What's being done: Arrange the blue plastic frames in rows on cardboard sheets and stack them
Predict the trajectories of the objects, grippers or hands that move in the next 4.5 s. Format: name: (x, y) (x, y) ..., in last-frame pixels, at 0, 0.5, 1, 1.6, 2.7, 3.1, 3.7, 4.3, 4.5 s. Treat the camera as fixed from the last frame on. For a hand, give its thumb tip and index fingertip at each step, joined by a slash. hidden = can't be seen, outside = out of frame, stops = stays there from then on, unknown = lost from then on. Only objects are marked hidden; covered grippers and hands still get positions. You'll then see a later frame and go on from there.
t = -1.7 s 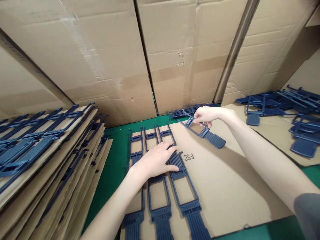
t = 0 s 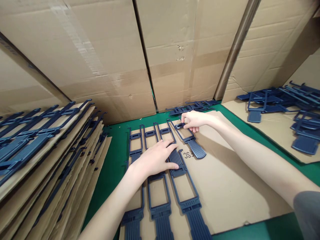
blue plastic frame: hidden hidden (195, 108) (207, 92) (193, 133) (226, 163) (219, 183) (216, 188) (215, 188)
left hand: (178, 168)/(179, 147) (178, 168)/(179, 147) (178, 169)/(179, 146) (180, 148)/(177, 126) (189, 159)/(191, 150) (200, 191)/(195, 178) (198, 189)/(196, 180) (179, 167)/(180, 158) (179, 167)/(181, 157)
right hand: (185, 129)/(182, 124) (186, 122)/(186, 119) (198, 108)/(196, 108) (214, 69)/(217, 67) (191, 102)/(196, 109) (202, 137)/(204, 139) (204, 153)/(204, 155) (202, 158)/(219, 169) (204, 158)/(220, 170)

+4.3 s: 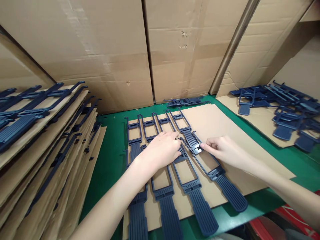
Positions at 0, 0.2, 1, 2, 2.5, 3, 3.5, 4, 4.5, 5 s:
blue plastic frame: hidden hidden hidden hidden hidden hidden hidden hidden (189, 101) (193, 88)
left hand: (180, 153)/(180, 145) (179, 154)/(180, 145) (183, 153)/(185, 145) (185, 154)/(190, 146) (183, 154)/(190, 145) (183, 154)/(188, 144) (189, 155)/(190, 138) stops
right hand: (201, 145)/(216, 153) (202, 145)/(216, 154) (202, 146)/(217, 154) (201, 143)/(192, 144) (201, 145)/(195, 147) (201, 147)/(195, 149) (220, 134)/(212, 129) (232, 121)/(228, 120) (186, 105)/(183, 103) (196, 88)/(192, 89)

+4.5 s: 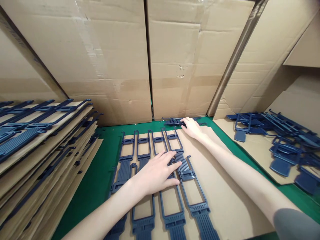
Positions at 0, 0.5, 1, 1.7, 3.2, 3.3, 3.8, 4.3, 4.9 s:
blue plastic frame: (186, 123) (189, 112) (198, 138) (200, 147) stops
right hand: (184, 125)/(181, 123) (192, 112)/(189, 112) (193, 126)/(195, 130) (199, 135)/(199, 132) (193, 143)/(187, 143) (193, 143)/(187, 142) (193, 141)/(189, 140) (191, 124)/(188, 125) (192, 117)/(189, 117)

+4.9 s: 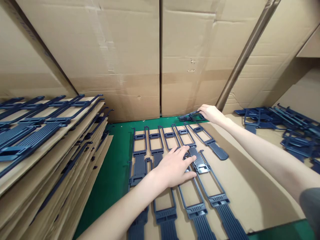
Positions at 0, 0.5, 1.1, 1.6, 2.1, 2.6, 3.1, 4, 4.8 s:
blue plastic frame: (195, 116) (234, 145) (268, 169) (264, 194) (248, 188) (246, 186) (243, 187) (241, 188) (241, 189)
right hand: (201, 112)/(198, 113) (232, 135)/(235, 136) (261, 156)/(264, 156) (256, 180)/(256, 181) (251, 180)/(245, 177) (234, 175)/(227, 153) (230, 175)/(223, 160) (218, 153)/(210, 141) (208, 148)/(198, 140)

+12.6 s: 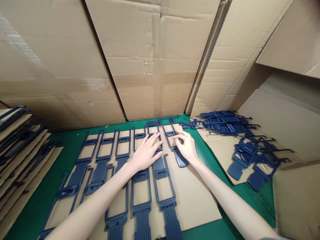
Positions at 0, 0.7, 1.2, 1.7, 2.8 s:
right hand: (178, 139)/(173, 139) (175, 139)/(171, 139) (177, 141)/(173, 141) (174, 140)/(171, 139) (206, 119)/(204, 115)

